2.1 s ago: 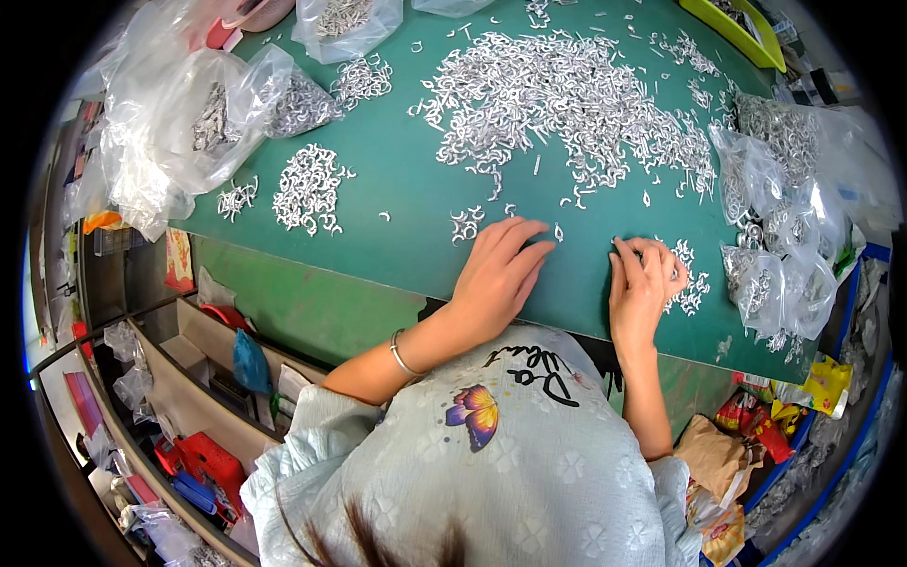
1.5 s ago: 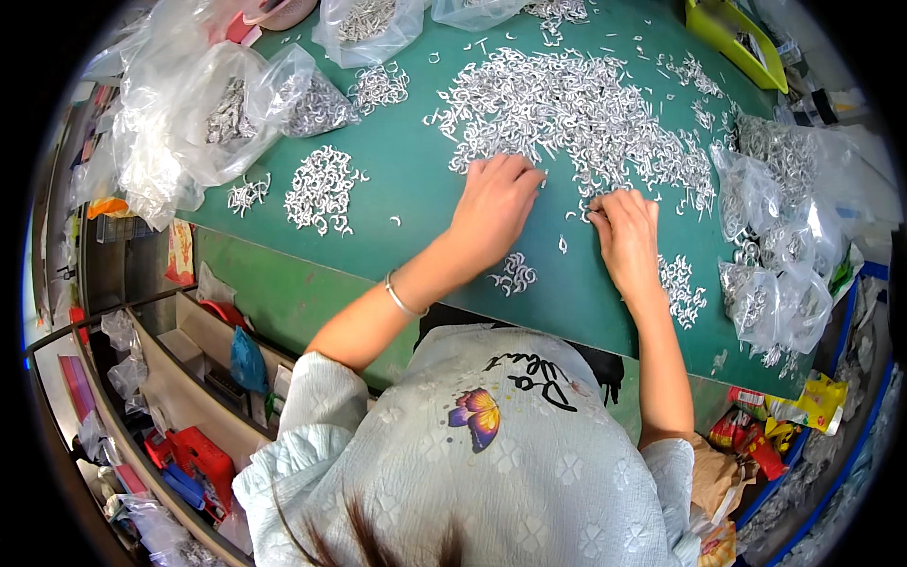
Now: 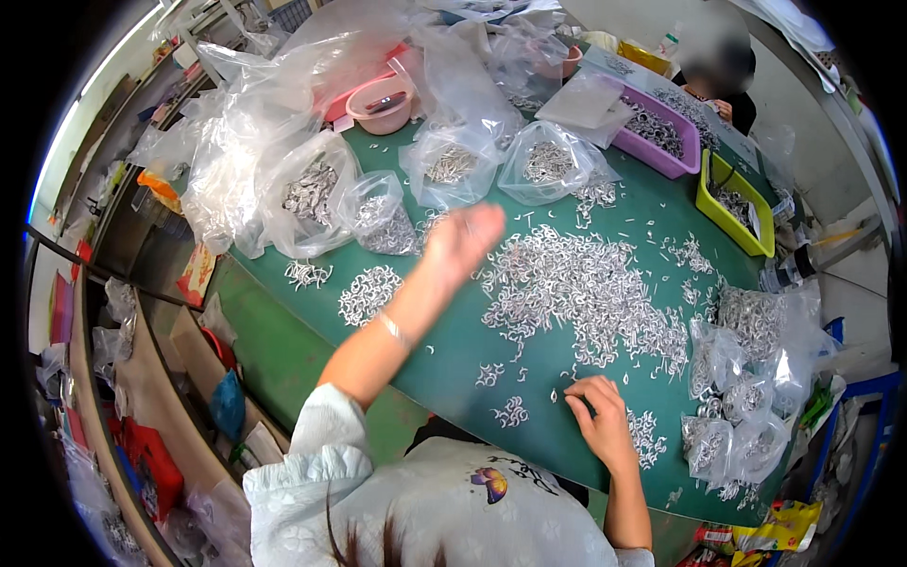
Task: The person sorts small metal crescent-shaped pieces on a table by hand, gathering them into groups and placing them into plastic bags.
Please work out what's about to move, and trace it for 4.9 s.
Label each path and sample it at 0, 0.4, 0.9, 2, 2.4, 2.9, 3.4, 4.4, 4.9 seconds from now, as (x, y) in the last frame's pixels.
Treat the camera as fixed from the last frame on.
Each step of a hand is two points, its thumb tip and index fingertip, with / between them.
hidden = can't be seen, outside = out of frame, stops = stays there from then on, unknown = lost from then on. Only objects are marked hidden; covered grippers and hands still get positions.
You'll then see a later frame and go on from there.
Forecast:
left hand: (463, 213)/(482, 212) (505, 301)/(516, 294) (486, 387)/(494, 365) (507, 430)/(517, 404) (488, 387)/(492, 364) (494, 385)/(507, 365) (488, 402)/(498, 383) (484, 403)/(502, 375) (508, 443)/(516, 387)
right hand: (568, 399)/(571, 395) (574, 391)/(579, 381) (563, 402)/(564, 390) (541, 409)/(542, 380) (521, 420)/(523, 379) (523, 411)/(521, 375) (525, 434)/(528, 391) (560, 452)/(569, 408) (521, 457)/(545, 405)

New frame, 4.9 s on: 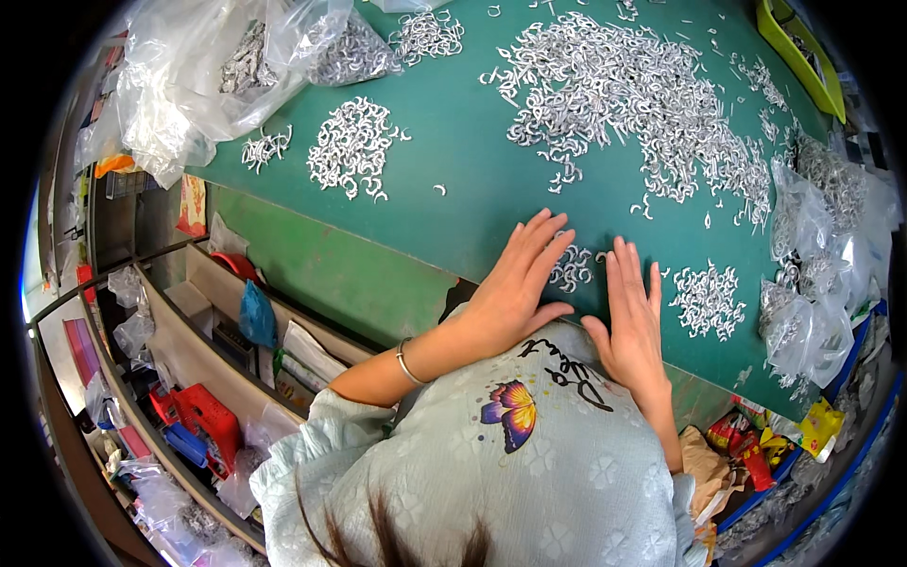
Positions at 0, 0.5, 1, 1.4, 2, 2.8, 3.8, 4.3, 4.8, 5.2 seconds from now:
small cluster of metal crescents: (571, 266) (497, 240) (414, 167) (414, 167) (414, 167) (414, 167) (414, 167) hidden hidden hidden
left hand: (564, 306)/(571, 231) (438, 255)/(409, 214) (460, 238)/(472, 205) (539, 244)/(566, 208) (543, 254)/(564, 219) (574, 277)/(600, 252) (499, 265)/(503, 223) (445, 243)/(436, 200) (566, 273)/(598, 216) (506, 205)/(538, 155)
right hand: (580, 322)/(609, 253) (490, 269)/(493, 205) (513, 201)/(520, 150) (582, 229)/(583, 177) (586, 294)/(608, 240) (618, 261)/(641, 213) (529, 310)/(543, 242) (446, 215)/(439, 158) (588, 303)/(607, 242) (577, 279)/(588, 221)

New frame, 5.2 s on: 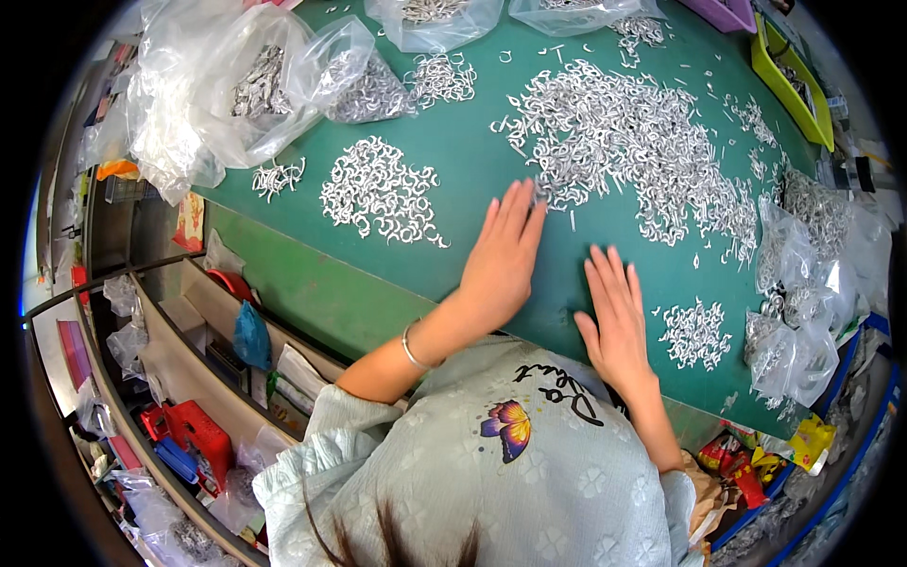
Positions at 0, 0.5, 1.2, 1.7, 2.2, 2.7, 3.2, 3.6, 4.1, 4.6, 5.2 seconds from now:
left hand: (511, 247)/(543, 201) (511, 283)/(540, 239) (513, 283)/(533, 252) (555, 309)/(566, 284) (561, 289)/(564, 276) (522, 292)/(521, 275) (519, 290)/(520, 269) (516, 268)/(516, 255) (509, 255)/(512, 237) (497, 291)/(498, 259) (525, 280)/(522, 267)
right hand: (575, 318)/(587, 264) (553, 326)/(567, 266) (578, 345)/(592, 287) (584, 348)/(601, 296) (575, 346)/(589, 294) (582, 353)/(592, 301) (617, 333)/(642, 292) (555, 335)/(554, 286) (561, 339)/(560, 287) (522, 291)/(521, 232) (595, 273)/(584, 228)

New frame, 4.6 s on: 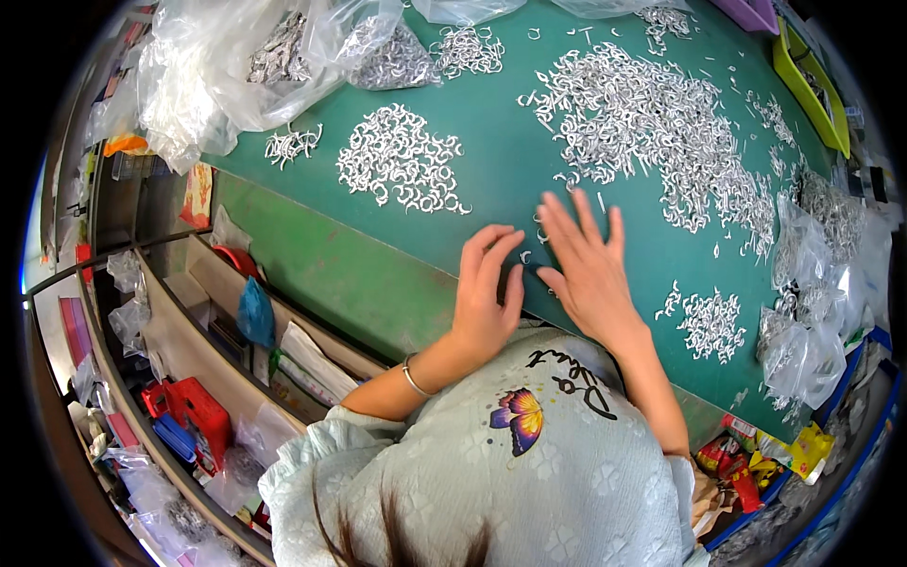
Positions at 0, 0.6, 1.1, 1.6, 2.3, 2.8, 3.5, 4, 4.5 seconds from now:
left hand: (517, 269)/(519, 235) (543, 260)/(542, 246) (577, 297)/(596, 270) (515, 251)/(517, 206) (541, 253)/(548, 230) (487, 219)/(484, 198) (560, 296)/(591, 276) (545, 259)/(568, 227) (543, 257)/(559, 227)
right hand: (540, 271)/(543, 210) (617, 255)/(608, 208) (615, 252)/(618, 206) (565, 273)/(581, 211) (564, 297)/(572, 242) (599, 326)/(624, 273) (607, 284)/(613, 229) (619, 337)/(643, 291) (600, 256)/(611, 206)

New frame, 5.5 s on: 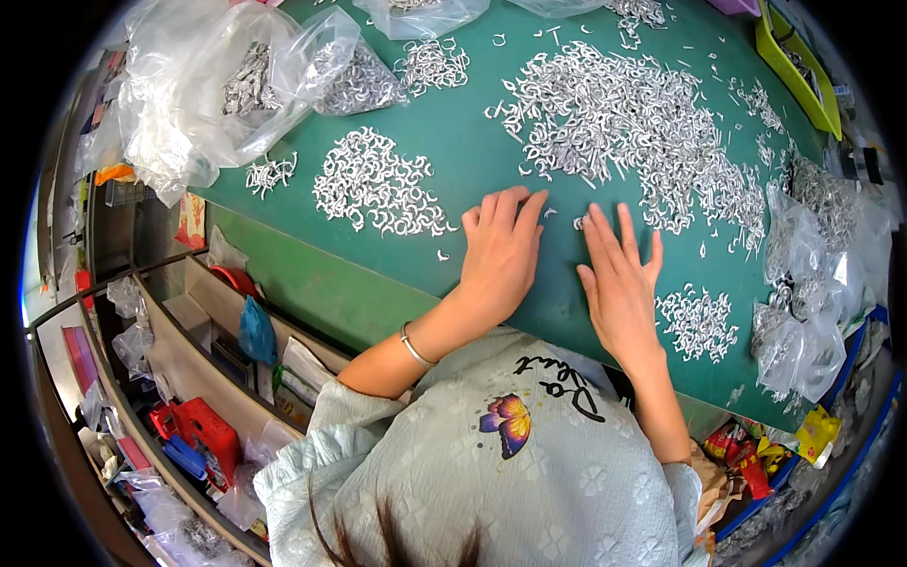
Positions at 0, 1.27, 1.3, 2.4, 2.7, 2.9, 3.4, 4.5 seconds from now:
left hand: (534, 232)/(547, 196) (496, 248)/(494, 215) (500, 246)/(497, 209) (487, 252)/(499, 213) (477, 253)/(490, 226) (468, 242)/(474, 222) (460, 225)/(469, 218) (627, 406)/(627, 412)
right hand: (581, 270)/(587, 220) (576, 343)/(595, 285) (583, 349)/(604, 292) (628, 316)/(642, 270) (625, 317)/(643, 270) (633, 317)/(660, 274) (643, 330)/(666, 289) (696, 353)/(712, 321)

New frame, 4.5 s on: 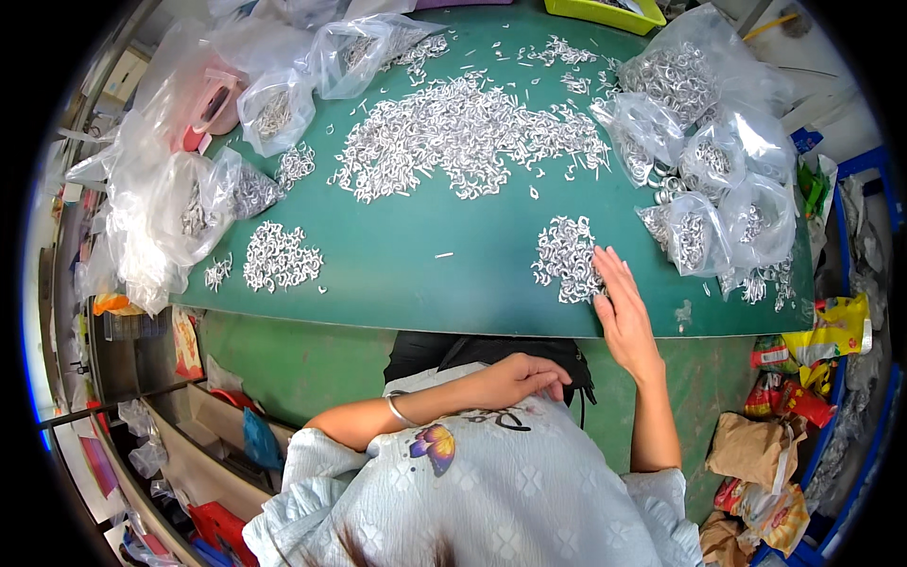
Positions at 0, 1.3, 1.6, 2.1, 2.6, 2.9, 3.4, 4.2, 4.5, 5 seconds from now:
left hand: (554, 377)/(565, 387) (547, 321)/(571, 319) (526, 319)/(551, 317) (542, 320)/(567, 320) (541, 322)/(561, 323) (543, 322)/(559, 327) stops
right hand: (598, 290)/(597, 252) (544, 375)/(543, 345) (521, 346)/(516, 308) (568, 314)/(570, 299) (558, 344)/(560, 335) (561, 302)/(564, 286) (586, 286)/(588, 283) (585, 282)/(595, 274) (596, 280)/(601, 274) (598, 281)/(605, 269)

